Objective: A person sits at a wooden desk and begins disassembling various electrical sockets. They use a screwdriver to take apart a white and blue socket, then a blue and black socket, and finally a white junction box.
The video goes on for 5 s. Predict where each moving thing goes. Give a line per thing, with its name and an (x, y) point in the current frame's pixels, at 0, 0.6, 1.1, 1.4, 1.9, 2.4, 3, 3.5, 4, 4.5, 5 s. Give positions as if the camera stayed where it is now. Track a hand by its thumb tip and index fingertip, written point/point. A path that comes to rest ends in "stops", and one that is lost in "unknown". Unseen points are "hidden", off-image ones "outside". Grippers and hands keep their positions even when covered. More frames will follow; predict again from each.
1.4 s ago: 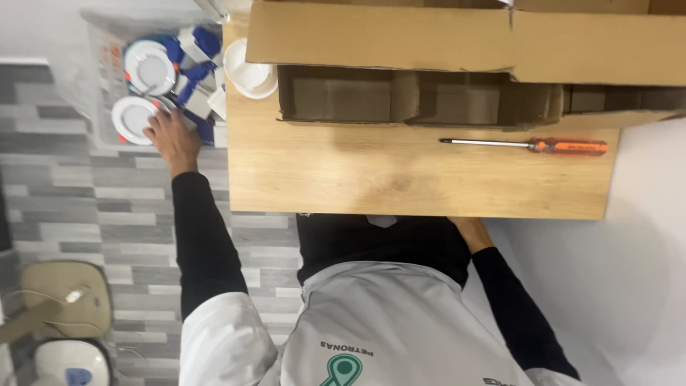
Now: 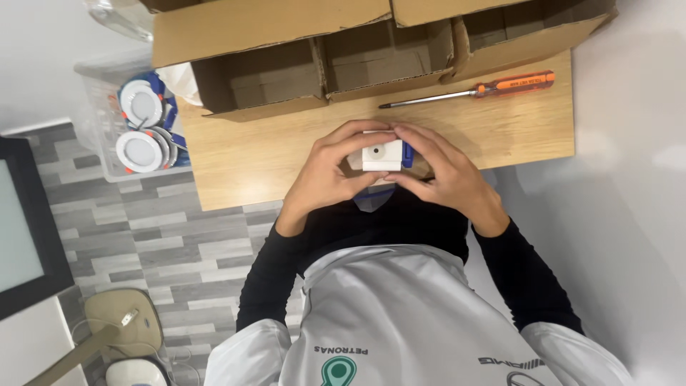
white and blue socket: (387, 154) (389, 142) (378, 136) (385, 146) (393, 148) (397, 151) (388, 151) (387, 146) (379, 144) stops
orange-handled screwdriver: (469, 92) (469, 92) (469, 92) (469, 92) (469, 92) (469, 92) (469, 92) (467, 93) (487, 116) (505, 170) (497, 171)
left hand: (386, 176)/(394, 137) (392, 150)/(388, 130) (371, 137)/(371, 122) (364, 144)/(380, 136) (385, 156)/(399, 138) (407, 153)/(396, 137) (388, 134)/(376, 133) (402, 164)/(396, 141) (394, 157)/(390, 134) stops
right hand: (387, 173)/(395, 126) (388, 161)/(396, 123) (376, 154)/(391, 124) (386, 156)/(395, 127) (386, 158)/(397, 124) (387, 164)/(398, 128) (379, 166)/(392, 128) (495, 101)/(518, 74) (523, 129)/(544, 117) (574, 165)/(572, 167) (566, 169)/(563, 167)

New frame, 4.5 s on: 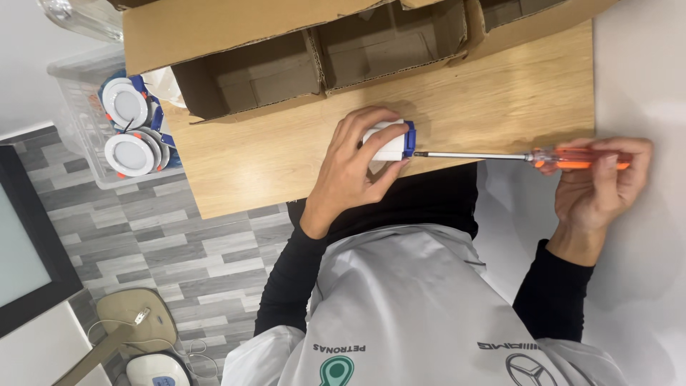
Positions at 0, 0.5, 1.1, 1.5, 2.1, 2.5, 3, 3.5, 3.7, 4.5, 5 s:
orange-handled screwdriver: (525, 157) (517, 159) (512, 153) (511, 163) (504, 165) (504, 165) (508, 162) stops
right hand: (605, 150)/(600, 150) (596, 154)/(591, 151) (586, 136)/(576, 154) (569, 150)/(561, 178) (544, 177)/(549, 159) (574, 158)/(545, 152) (544, 186)/(562, 147) (552, 173)/(562, 165) (571, 146)/(547, 151) (560, 150)/(545, 156) (545, 200)/(560, 147)

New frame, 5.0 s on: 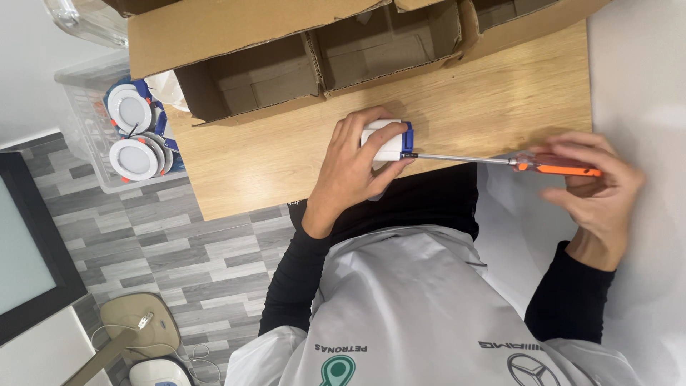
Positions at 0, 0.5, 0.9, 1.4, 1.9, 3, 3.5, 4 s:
white and blue socket: (388, 140) (387, 141) (388, 141) (387, 141) (388, 141) (385, 140) (370, 145) (368, 148)
orange-handled screwdriver: (507, 162) (507, 162) (508, 164) (508, 164) (510, 164) (510, 165) (505, 160) (521, 143)
left hand: (413, 158)/(402, 125) (411, 157)/(401, 126) (411, 157)/(401, 126) (412, 157)/(402, 126) (411, 158)/(401, 125) (402, 157)/(394, 125) (378, 161)/(370, 153) (316, 120)/(302, 113)
right hand: (542, 197)/(557, 145) (537, 175)/(556, 164) (561, 156)/(553, 159) (579, 159)/(560, 142) (544, 179)/(564, 168) (550, 178)/(560, 170) (548, 175)/(556, 164) (584, 167)/(594, 150)

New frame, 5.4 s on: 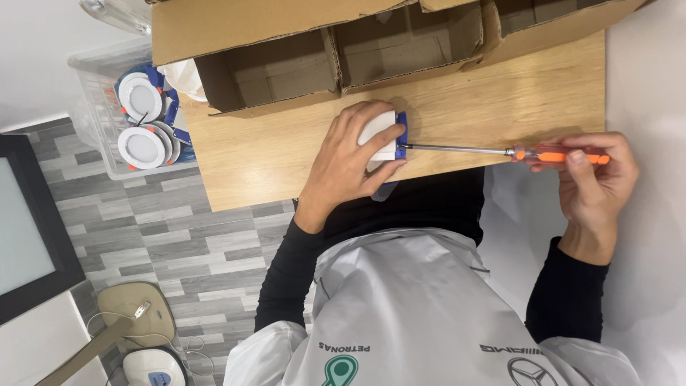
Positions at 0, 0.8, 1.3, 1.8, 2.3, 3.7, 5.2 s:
left hand: (406, 157)/(402, 129) (406, 158)/(402, 130) (405, 159)/(402, 131) (406, 158)/(402, 130) (406, 158)/(402, 130) (406, 158)/(402, 129) (388, 142)/(382, 136)
right hand: (571, 149)/(569, 146) (542, 175)/(561, 161) (544, 168)/(555, 156) (544, 162)/(551, 152) (549, 160)/(549, 155) (573, 141)/(550, 151) (565, 172)/(580, 163)

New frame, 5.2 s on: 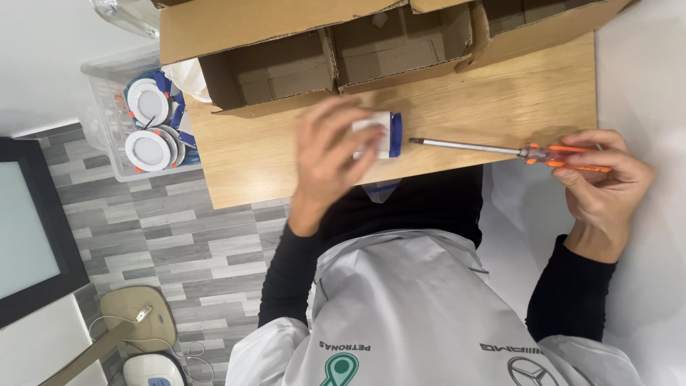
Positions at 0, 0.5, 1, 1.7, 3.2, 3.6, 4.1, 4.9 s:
orange-handled screwdriver: (514, 151) (522, 139) (518, 144) (507, 156) (496, 156) stops
left hand: (383, 138)/(377, 133) (340, 121)/(328, 120) (407, 155)/(387, 116) (402, 151)/(397, 138) (399, 155)/(406, 139) (400, 153)/(407, 139) (399, 153)/(406, 139) (393, 149)/(405, 140)
right hand: (557, 170)/(572, 161) (583, 153)/(593, 143) (592, 156)/(592, 144) (574, 165)/(576, 151) (535, 184)/(546, 140) (538, 170)/(551, 162) (542, 156)/(545, 152) (536, 156)/(550, 150)

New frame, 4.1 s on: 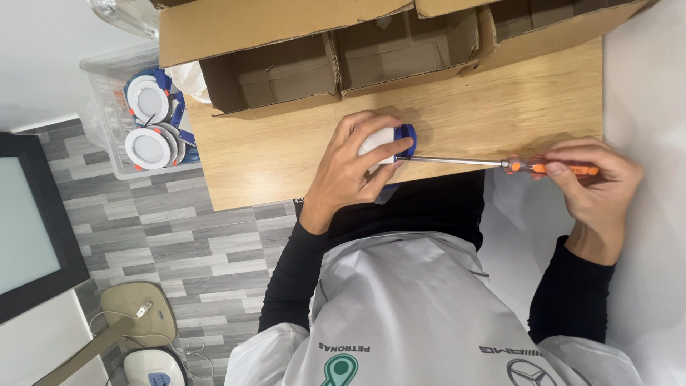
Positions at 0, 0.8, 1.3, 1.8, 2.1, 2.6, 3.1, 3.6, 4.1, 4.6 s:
right hand: (547, 161)/(551, 157) (541, 161)/(555, 155) (544, 151)/(549, 145) (566, 151)/(549, 135) (548, 159)/(562, 142) (560, 142)/(548, 144) (570, 142)/(546, 145) (572, 154)/(549, 139) (543, 162)/(563, 143) (549, 166)/(555, 158)

